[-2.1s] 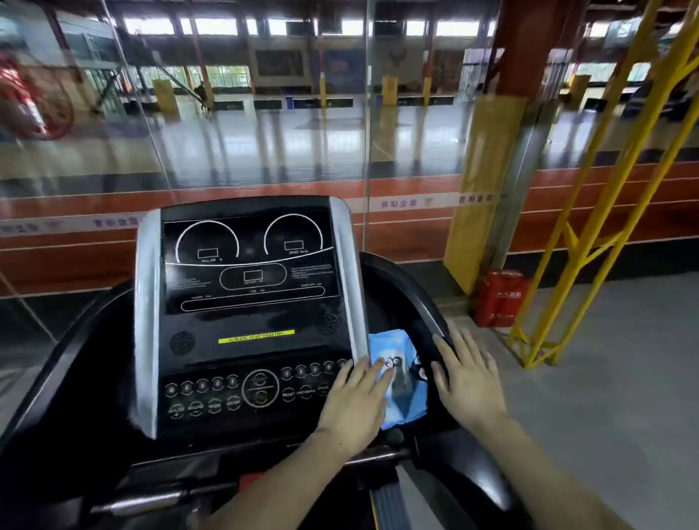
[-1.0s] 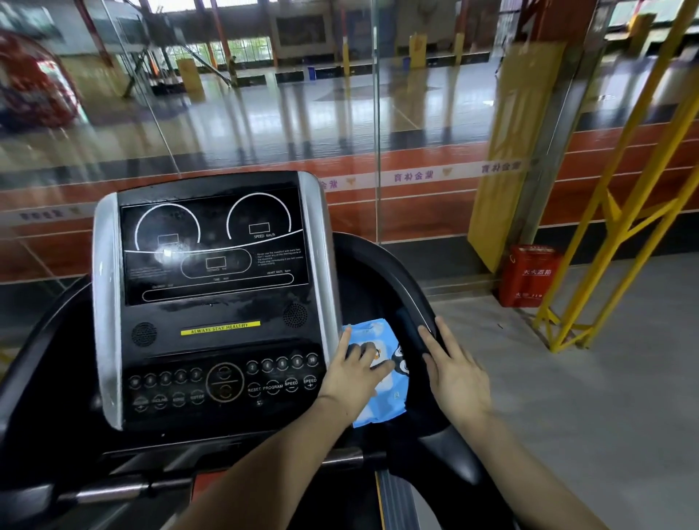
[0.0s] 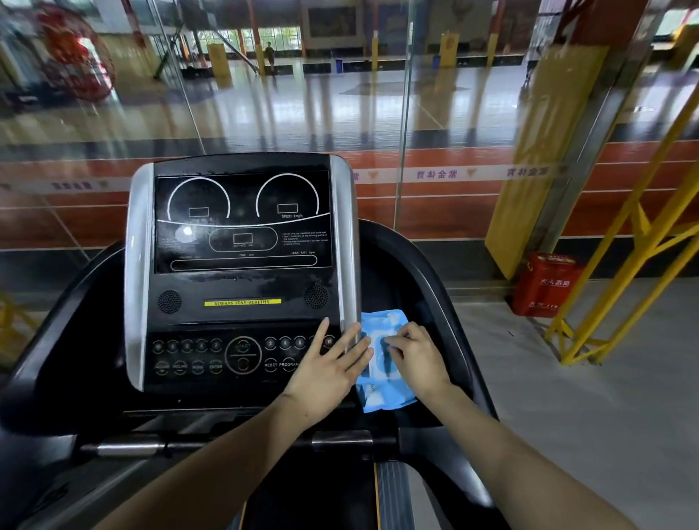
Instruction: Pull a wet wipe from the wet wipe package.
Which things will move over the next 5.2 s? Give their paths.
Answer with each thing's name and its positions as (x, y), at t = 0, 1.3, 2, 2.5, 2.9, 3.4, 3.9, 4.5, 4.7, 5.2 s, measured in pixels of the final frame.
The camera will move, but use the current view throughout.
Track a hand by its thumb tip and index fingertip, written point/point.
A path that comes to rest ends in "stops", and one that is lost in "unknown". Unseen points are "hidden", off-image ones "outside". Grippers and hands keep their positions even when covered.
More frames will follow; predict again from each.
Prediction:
white wet wipe: hidden hidden hidden (385, 351) (389, 348) (393, 340) (401, 321) (438, 405) (434, 408) (436, 396)
right hand: (393, 352)/(387, 345) (396, 347)/(391, 352) (393, 356)/(392, 346) (391, 348)/(395, 352) (401, 329)/(404, 328) (406, 317)/(408, 317) (421, 281)/(428, 277) (400, 356)/(395, 343) (387, 371)/(391, 336) (395, 340)/(397, 325)

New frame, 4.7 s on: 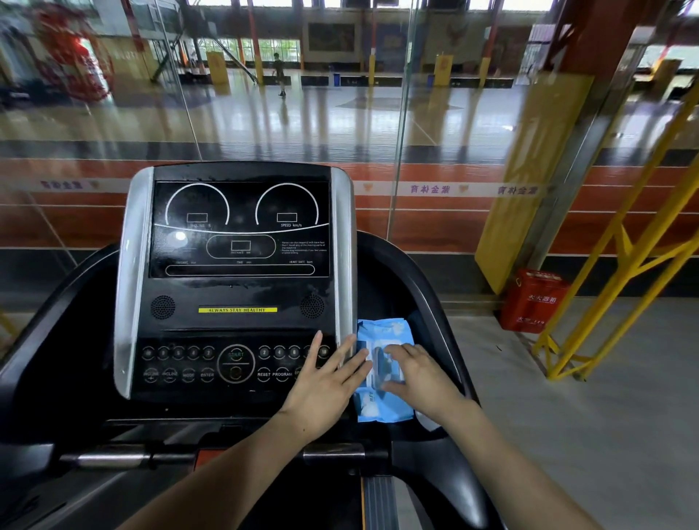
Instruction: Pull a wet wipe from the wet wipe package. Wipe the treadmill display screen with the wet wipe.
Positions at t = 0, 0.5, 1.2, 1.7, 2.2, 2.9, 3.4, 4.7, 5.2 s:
white wet wipe: (427, 422) (428, 410) (432, 385) (425, 341) (377, 326) (334, 296) (319, 275) (173, 210) (162, 195)
blue wet wipe package: (383, 370) (383, 371) (389, 372) (387, 375) (388, 347) stops
left hand: (339, 393)/(361, 356) (341, 390)/(366, 356) (364, 391)/(385, 365) (393, 340)/(389, 317) (372, 306)/(371, 308) (331, 268)/(323, 269) (310, 259)/(307, 252) (141, 196)/(152, 191) (136, 225)/(142, 197)
right hand: (381, 383)/(386, 348) (389, 351)/(391, 337) (427, 320)/(417, 313) (429, 285)/(431, 276) (390, 278)/(395, 271) (346, 290)/(346, 298) (331, 255)/(332, 267) (182, 199)/(174, 192) (163, 201)/(168, 199)

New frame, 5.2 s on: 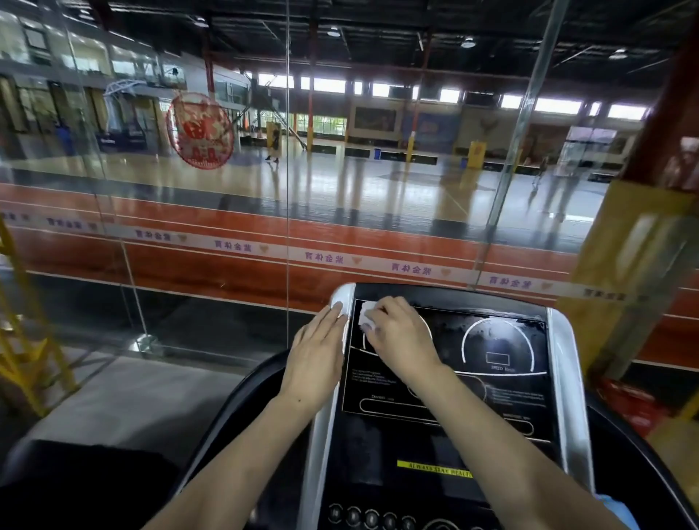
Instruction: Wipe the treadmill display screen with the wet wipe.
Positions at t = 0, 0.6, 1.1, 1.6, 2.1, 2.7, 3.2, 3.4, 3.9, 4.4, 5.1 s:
white wet wipe: (367, 316) (359, 309) (364, 309) (392, 315) (384, 311) (373, 313) (482, 326) (437, 322) (480, 329) (533, 348) (481, 346)
left hand: (334, 345)/(343, 314) (334, 344)/(340, 309) (336, 348)/(340, 310) (339, 347)/(340, 310) (339, 346)/(339, 311) (338, 346)/(340, 310) (365, 341)/(367, 307) (390, 336)/(392, 303) (432, 336)/(434, 303) (440, 336)/(438, 303) (408, 349)/(410, 316)
right hand: (368, 323)/(371, 320) (358, 328)/(359, 316) (367, 331)/(366, 318) (405, 339)/(394, 317) (368, 339)/(371, 307) (361, 337)/(365, 304) (459, 342)/(466, 312) (427, 346)/(426, 316) (468, 352)/(469, 321) (513, 367)/(531, 337) (461, 371)/(470, 336)

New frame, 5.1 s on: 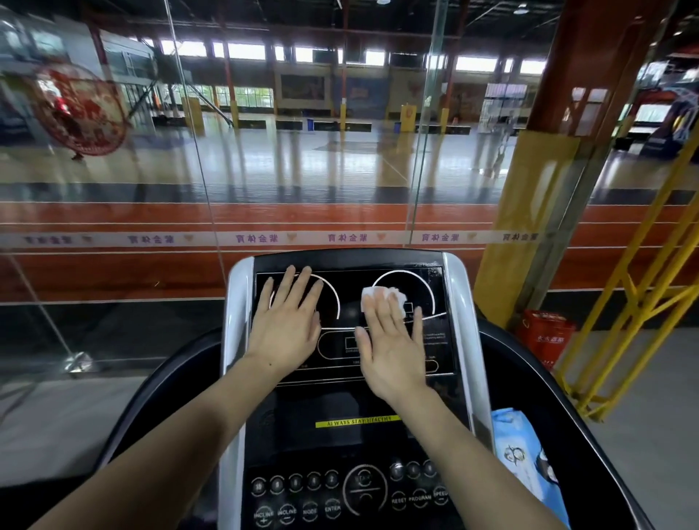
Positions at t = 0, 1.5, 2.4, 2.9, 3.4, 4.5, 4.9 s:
white wet wipe: (382, 298) (282, 311) (402, 302) (434, 334) (354, 324) (343, 336) (434, 328)
left hand: (314, 315)/(314, 281) (242, 341)/(243, 302) (312, 334)/(312, 295) (356, 339)/(358, 301) (274, 357)/(274, 320) (290, 364)/(295, 325) (376, 358)/(377, 320)
right hand: (364, 326)/(372, 291) (278, 346)/(273, 311) (387, 330)/(392, 296) (419, 363)/(428, 328) (333, 357)/(344, 319) (347, 374)/(336, 337) (429, 366)/(428, 328)

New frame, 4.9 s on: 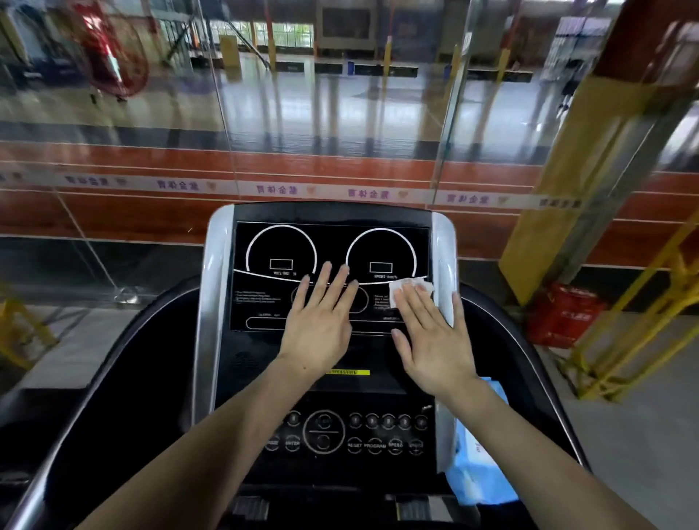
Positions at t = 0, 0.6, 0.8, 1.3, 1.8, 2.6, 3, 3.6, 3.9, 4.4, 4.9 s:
white wet wipe: (410, 291) (391, 313) (341, 309) (247, 298) (256, 317) (404, 327) (410, 336) (430, 339) (417, 333) (406, 342) (413, 349)
left hand: (344, 314)/(351, 278) (305, 339)/(309, 302) (259, 339)/(262, 303) (203, 344)/(205, 301) (220, 351)/(219, 313) (332, 356)/(330, 320) (342, 359)/(340, 327) (356, 337)/(359, 317) (395, 330)/(398, 312) (386, 323)/(394, 320) (399, 335)/(401, 317)
right hand: (399, 328)/(404, 290) (364, 346)/(381, 312) (318, 343)/(331, 305) (233, 336)/(237, 300) (260, 356)/(250, 322) (401, 366)/(395, 328) (419, 353)/(406, 344) (440, 332)/(436, 322) (433, 327)/(426, 312) (417, 340)/(413, 331) (412, 344)/(409, 325)

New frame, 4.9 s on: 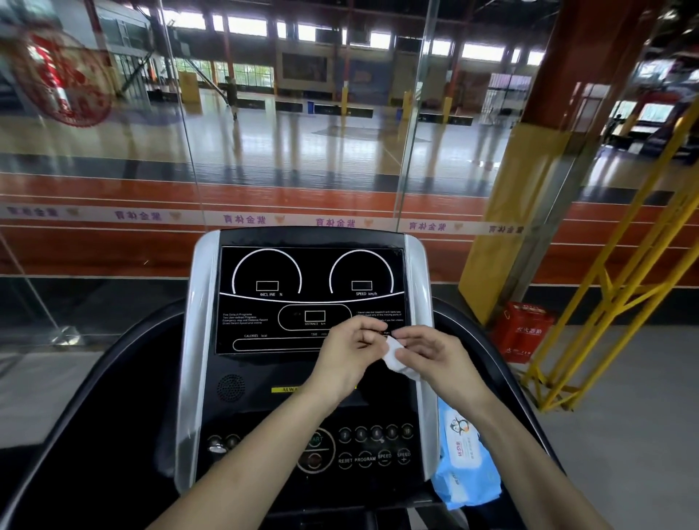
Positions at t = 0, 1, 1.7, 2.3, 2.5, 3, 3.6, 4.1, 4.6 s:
white wet wipe: (399, 356) (387, 300) (379, 272) (372, 254) (359, 292) (353, 268) (334, 296) (327, 266) (321, 250)
left hand: (385, 345)/(386, 328) (342, 335)/(352, 317) (320, 346)/(326, 326) (322, 362)/(323, 326) (314, 359)/(313, 322) (296, 355)/(295, 319) (286, 356)/(283, 319) (283, 353)/(282, 316) (271, 353)/(271, 316)
right hand: (398, 352)/(394, 335) (383, 337)/(386, 302) (378, 309)/(379, 277) (369, 295)/(371, 259) (362, 335)/(360, 296) (354, 308)/(354, 269) (337, 341)/(334, 299) (326, 306)/(328, 267) (324, 284)/(324, 250)

